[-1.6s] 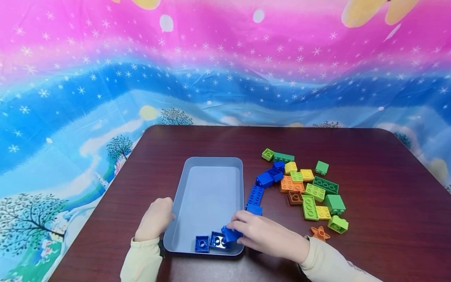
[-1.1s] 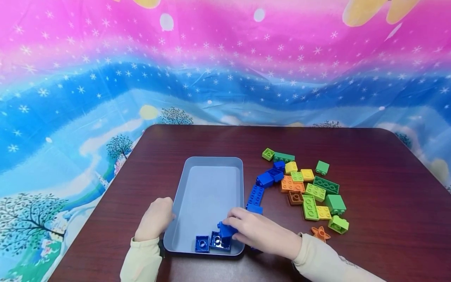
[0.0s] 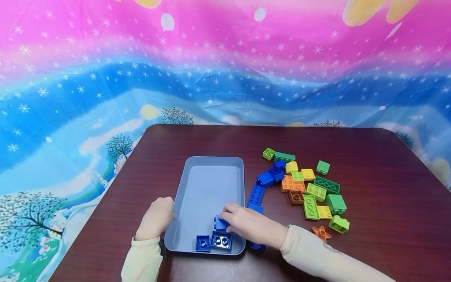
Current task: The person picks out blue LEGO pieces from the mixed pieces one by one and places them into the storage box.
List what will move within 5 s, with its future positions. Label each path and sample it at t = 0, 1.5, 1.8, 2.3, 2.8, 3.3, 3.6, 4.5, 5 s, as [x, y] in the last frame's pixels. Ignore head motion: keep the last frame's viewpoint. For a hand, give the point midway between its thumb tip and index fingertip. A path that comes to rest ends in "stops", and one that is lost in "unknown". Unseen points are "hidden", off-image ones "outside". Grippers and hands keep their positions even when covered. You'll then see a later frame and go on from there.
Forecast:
right hand: [223, 226] [227, 226] [229, 225] [235, 224] [240, 223] [246, 225] [248, 227] [255, 237] [252, 243]

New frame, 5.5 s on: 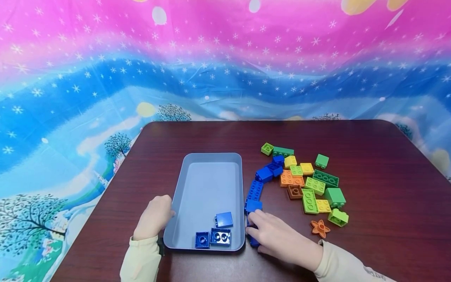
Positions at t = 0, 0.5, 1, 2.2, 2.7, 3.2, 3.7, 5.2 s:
small blue brick: [254, 240] [255, 240] hidden [257, 238] [257, 229] [252, 223] [248, 218] [231, 206]
right hand: [253, 241] [254, 236] [255, 233] [256, 237] [255, 229] [252, 223] [248, 220] [230, 205]

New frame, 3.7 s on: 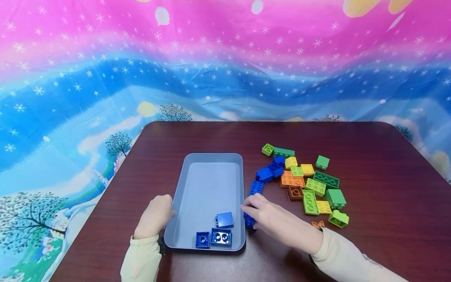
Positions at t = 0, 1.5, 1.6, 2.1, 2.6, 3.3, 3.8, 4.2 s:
small blue brick: [249, 219] [232, 206] [232, 206] [229, 205] stops
right hand: [249, 220] [231, 205] [231, 205] [228, 204] [223, 205] [222, 204] [224, 205] [227, 204]

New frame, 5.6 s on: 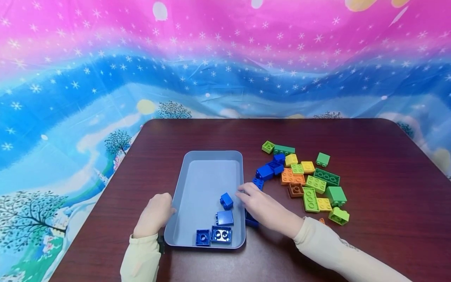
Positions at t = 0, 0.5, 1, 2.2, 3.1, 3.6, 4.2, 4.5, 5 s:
right hand: [241, 200] [245, 202] [249, 208] [255, 202] [256, 207] [255, 209] [255, 207] stops

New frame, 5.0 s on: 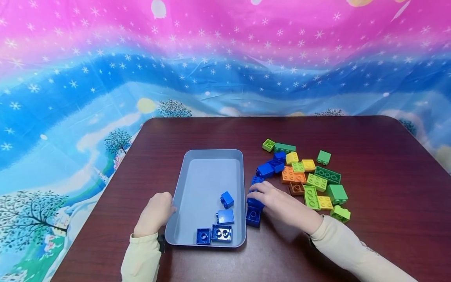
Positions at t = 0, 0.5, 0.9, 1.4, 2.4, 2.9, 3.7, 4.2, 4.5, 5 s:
blue square brick: [255, 201] [256, 197] [252, 194] [244, 189] [234, 184] [230, 183] [228, 187] stops
right hand: [257, 204] [258, 199] [255, 194] [245, 194] [235, 186] [230, 186] [229, 190] stops

